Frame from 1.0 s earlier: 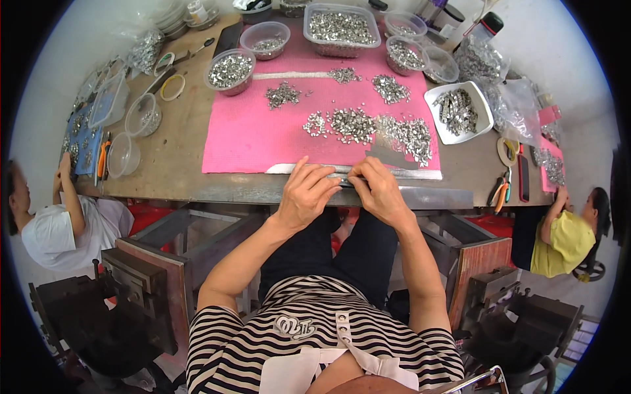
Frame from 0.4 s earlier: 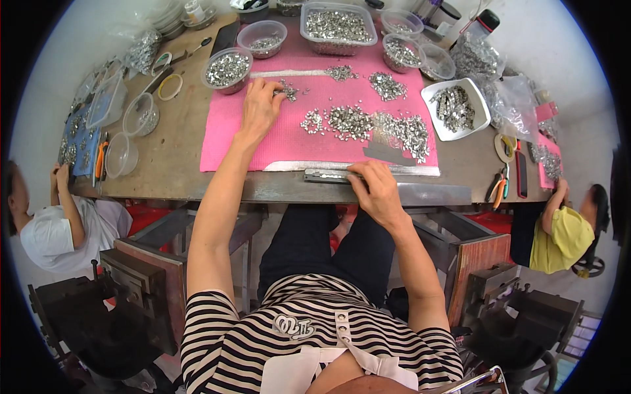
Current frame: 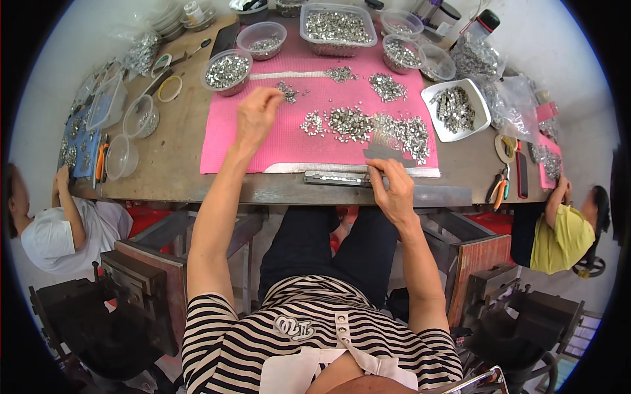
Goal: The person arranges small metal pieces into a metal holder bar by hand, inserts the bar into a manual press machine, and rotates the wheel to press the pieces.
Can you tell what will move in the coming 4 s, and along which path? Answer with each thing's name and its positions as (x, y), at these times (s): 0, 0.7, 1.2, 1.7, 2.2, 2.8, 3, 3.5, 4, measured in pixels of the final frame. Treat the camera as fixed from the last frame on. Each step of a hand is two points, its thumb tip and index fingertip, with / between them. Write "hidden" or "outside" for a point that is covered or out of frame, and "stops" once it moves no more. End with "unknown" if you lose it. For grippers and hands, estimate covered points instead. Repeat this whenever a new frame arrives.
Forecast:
metal holder bar: (341, 179) (336, 178) (336, 178) (335, 179) (334, 178) (335, 180) (335, 180) (354, 182) (351, 182)
pinch of small metal pieces: (281, 95) (322, 147) stops
left hand: (283, 102)/(284, 100) (310, 146)/(316, 137) (304, 145)/(312, 138) (302, 146)/(310, 141) (302, 155)/(307, 149) (310, 161)/(311, 157) (335, 171)/(335, 168) (347, 181)/(346, 176) (345, 185)/(346, 176)
right hand: (369, 169)/(370, 162) (332, 152)/(333, 148) (338, 155)/(342, 152) (351, 179)/(354, 175) (350, 180)/(352, 176) (332, 153)/(334, 150) (343, 152)/(345, 149) (340, 150)/(341, 146) (344, 150)/(348, 147)

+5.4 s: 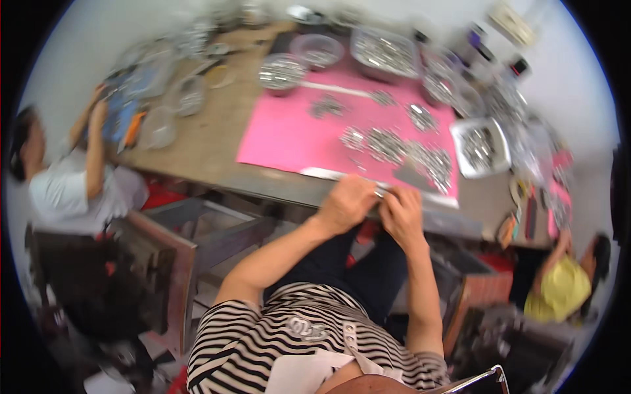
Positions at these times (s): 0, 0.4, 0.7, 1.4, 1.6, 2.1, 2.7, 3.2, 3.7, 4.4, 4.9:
metal holder bar: (380, 194) (379, 200) (370, 200) (500, 328) (496, 334) (500, 339) (496, 338) (496, 333) (498, 336) (493, 339) (497, 307)
left hand: (375, 200)/(377, 192) (375, 201)/(376, 181) (360, 201)/(359, 182) (490, 293)/(500, 291) (492, 308)/(500, 310) (478, 332)/(492, 320) (460, 341)/(491, 324) (466, 341)/(494, 323) (468, 340)/(494, 322) (479, 326)/(493, 323) (457, 289)/(466, 280)
right hand: (386, 203)/(387, 197) (411, 211)/(418, 193) (406, 225)/(414, 202) (467, 335)/(477, 341) (460, 333)/(467, 346) outside unknown

